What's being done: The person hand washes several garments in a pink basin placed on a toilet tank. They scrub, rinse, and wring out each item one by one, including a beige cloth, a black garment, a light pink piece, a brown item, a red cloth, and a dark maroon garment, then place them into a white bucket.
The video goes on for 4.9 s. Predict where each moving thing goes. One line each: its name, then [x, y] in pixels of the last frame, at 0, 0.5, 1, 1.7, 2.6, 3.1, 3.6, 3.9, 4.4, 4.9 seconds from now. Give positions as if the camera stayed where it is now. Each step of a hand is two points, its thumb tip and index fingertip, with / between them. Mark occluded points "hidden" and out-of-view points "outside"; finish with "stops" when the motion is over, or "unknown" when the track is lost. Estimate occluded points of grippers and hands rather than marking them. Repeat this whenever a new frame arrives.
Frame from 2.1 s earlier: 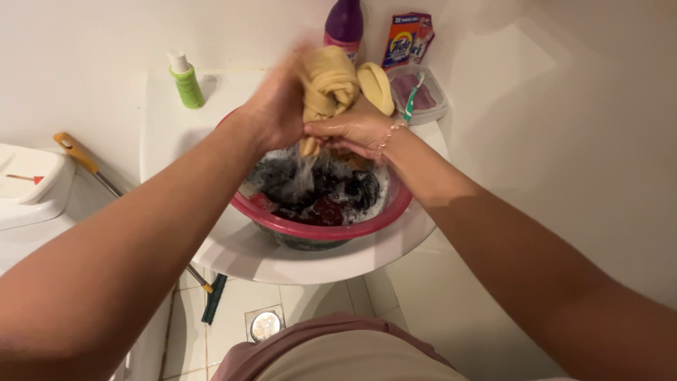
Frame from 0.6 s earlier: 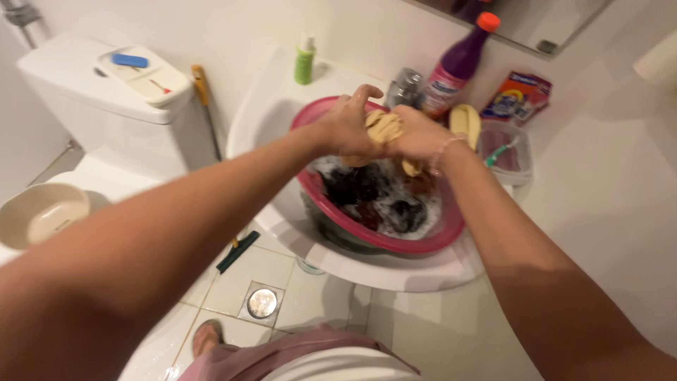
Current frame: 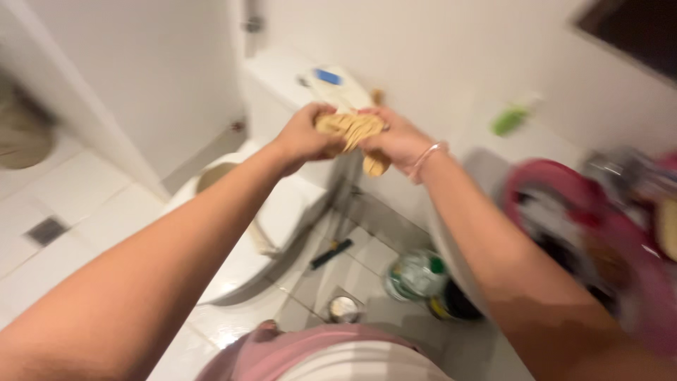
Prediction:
beige cloth: [352, 129] [227, 199] [227, 199] [227, 199] hidden hidden hidden hidden hidden hidden
black garment: [550, 249] [550, 249] [550, 249] [539, 260] outside [541, 255] [530, 241] [525, 233] [638, 226] [575, 255]
left hand: [343, 146]/[335, 115] [210, 180]/[205, 164] [347, 143]/[352, 130] [550, 225]/[558, 220] outside [535, 228]/[532, 232] [479, 241]/[478, 237] [571, 217]/[553, 218] [598, 138]/[636, 162] [594, 218]/[597, 241]
right hand: [361, 145]/[356, 115] [272, 163]/[273, 143] [408, 137]/[403, 128] [551, 258]/[551, 249] outside [569, 261]/[565, 252] [499, 258]/[512, 242] [516, 260]/[530, 239] outside [598, 209]/[599, 211]

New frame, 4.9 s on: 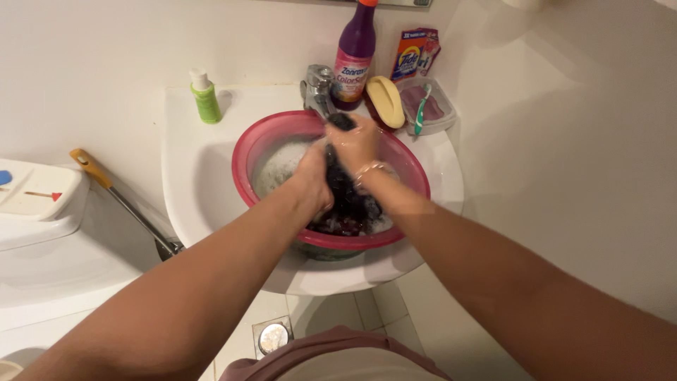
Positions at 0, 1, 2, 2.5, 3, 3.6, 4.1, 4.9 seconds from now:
black garment: [343, 175] [331, 78] [336, 161] [332, 185] [344, 129] [351, 111] [323, 100] [331, 142]
left hand: [334, 133]/[352, 148] [294, 36]/[347, 47] [317, 124]/[344, 139] [315, 137]/[342, 138] [358, 164]/[361, 117] [348, 127]/[352, 63] [300, 51]/[335, 67] [340, 171]/[329, 152]
right hand: [328, 126]/[333, 125] [393, 115]/[329, 122] [340, 113]/[342, 123] [317, 109]/[320, 124] [374, 72]/[381, 90] [338, 154]/[336, 105] [320, 145]/[328, 85] [345, 160]/[334, 123]

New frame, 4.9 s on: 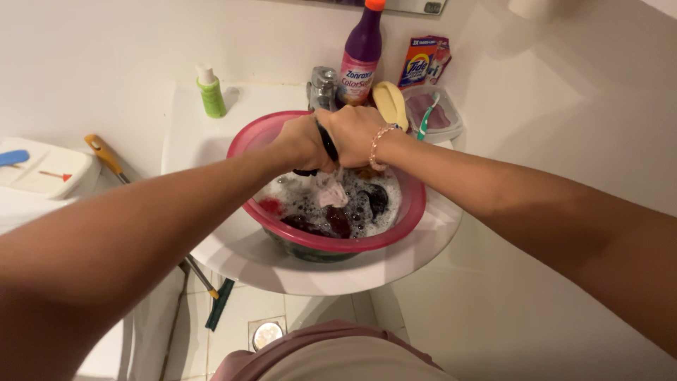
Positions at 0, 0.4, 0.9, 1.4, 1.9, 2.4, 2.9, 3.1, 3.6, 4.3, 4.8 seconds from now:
black garment: [326, 143] [318, 127] [179, 125] [9, 302] [4, 357] [4, 357] [4, 357] hidden hidden hidden hidden
light pink underwear: [332, 195] [332, 195] hidden hidden hidden hidden [348, 172] [364, 103] [331, 133] [311, 157] [349, 156]
left hand: [329, 171]/[320, 152] [328, 161]/[303, 118] [169, 175]/[123, 119] outside [16, 298]/outside [224, 163]/[228, 138] [325, 172]/[325, 150] [341, 159]/[332, 142] [294, 94]/[311, 110] [309, 131]/[306, 112] [337, 166]/[338, 148]
right hand: [333, 160]/[324, 123] [326, 145]/[320, 114] [187, 173]/[153, 110] outside [33, 246]/[27, 232] [322, 197]/[324, 196] [354, 152]/[350, 152] [393, 55]/[381, 47] [411, 118]/[413, 109] [330, 146]/[329, 135] [359, 122]/[358, 113]

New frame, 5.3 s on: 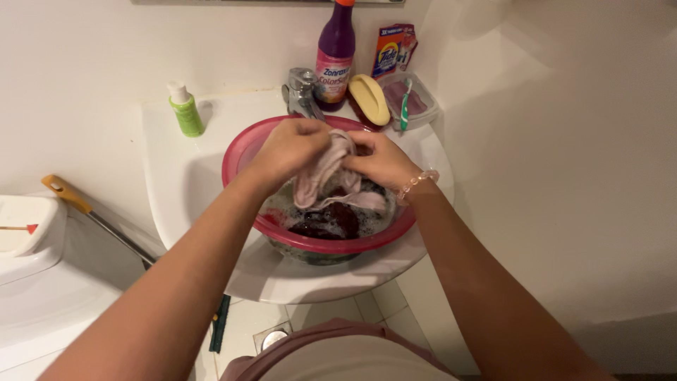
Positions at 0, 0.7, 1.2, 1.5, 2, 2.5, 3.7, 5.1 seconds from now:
light pink underwear: [328, 171] [324, 174] [319, 148] [320, 130] [311, 196] [315, 141] [329, 184] [330, 148]
left hand: [328, 139]/[336, 142] [289, 157]/[283, 161] [284, 83]/[302, 92] [251, 63]/[265, 71] [306, 206]/[299, 208] [306, 74]/[317, 85] [338, 150]/[338, 163] [288, 109]/[301, 124]
right hand: [339, 164]/[330, 148] [353, 142]/[351, 144] [366, 160]/[354, 150] [387, 131]/[369, 118] [313, 203]/[313, 205] [333, 163]/[327, 156] [315, 120]/[317, 132] [353, 83]/[343, 94]

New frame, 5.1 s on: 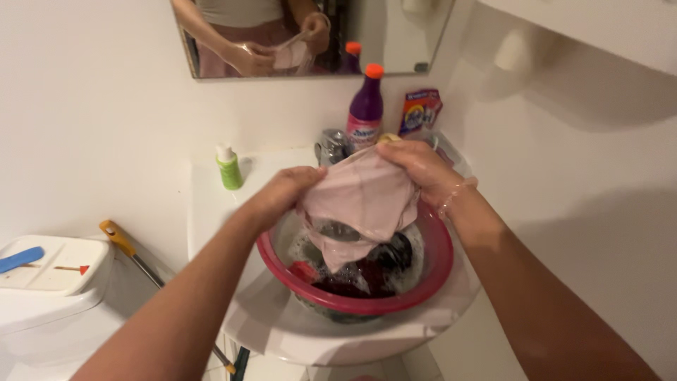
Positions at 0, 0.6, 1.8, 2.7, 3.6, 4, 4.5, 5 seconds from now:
light pink underwear: [358, 201] [353, 191] [326, 199] [333, 260] [345, 153] [349, 179] [356, 184] [332, 205]
left hand: [321, 166]/[332, 179] [301, 149]/[297, 146] [299, 135]/[312, 153] [331, 240]/[325, 249] [330, 72]/[342, 89] [355, 215]/[323, 163] [358, 201]/[361, 162] [328, 179]/[356, 203]
right hand: [380, 145]/[371, 154] [390, 170]/[396, 166] [359, 175]/[355, 189] [338, 237]/[341, 241] [351, 189]/[339, 185] [362, 175]/[346, 164] [335, 226]/[336, 189] [336, 198]/[324, 187]

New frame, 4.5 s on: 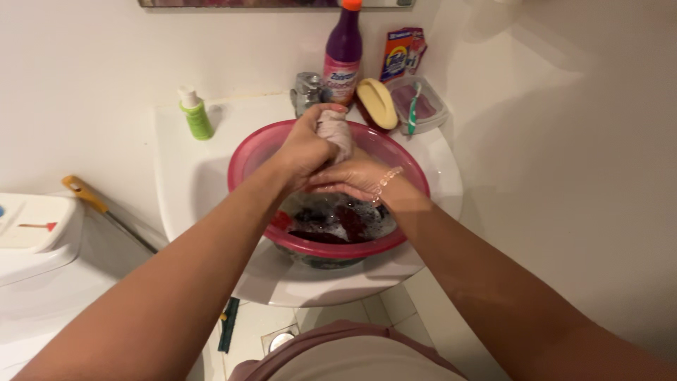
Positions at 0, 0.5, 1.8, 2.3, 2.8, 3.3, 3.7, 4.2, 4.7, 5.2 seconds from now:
light pink underwear: [334, 132] [310, 156] [318, 146] [144, 194] outside outside outside outside hidden hidden
brown underwear: [340, 161] [340, 161] [340, 161] [340, 161] [340, 161] [340, 161] [339, 154] [338, 146] [337, 136] [335, 146]
left hand: [336, 150]/[338, 107] [303, 126]/[335, 152] [314, 170]/[314, 127] [125, 228]/[83, 182] outside outside/[11, 372] [193, 198]/[189, 174] [316, 185]/[319, 175] [323, 140]/[314, 142] [306, 103]/[305, 112]
right hand: [313, 178]/[313, 138] [313, 148]/[299, 135] [320, 171]/[323, 166] [132, 194]/[138, 200] outside [64, 325]/[66, 311] [252, 171]/[243, 174] [359, 191]/[353, 184] [350, 118]/[334, 103] [372, 126]/[375, 111]

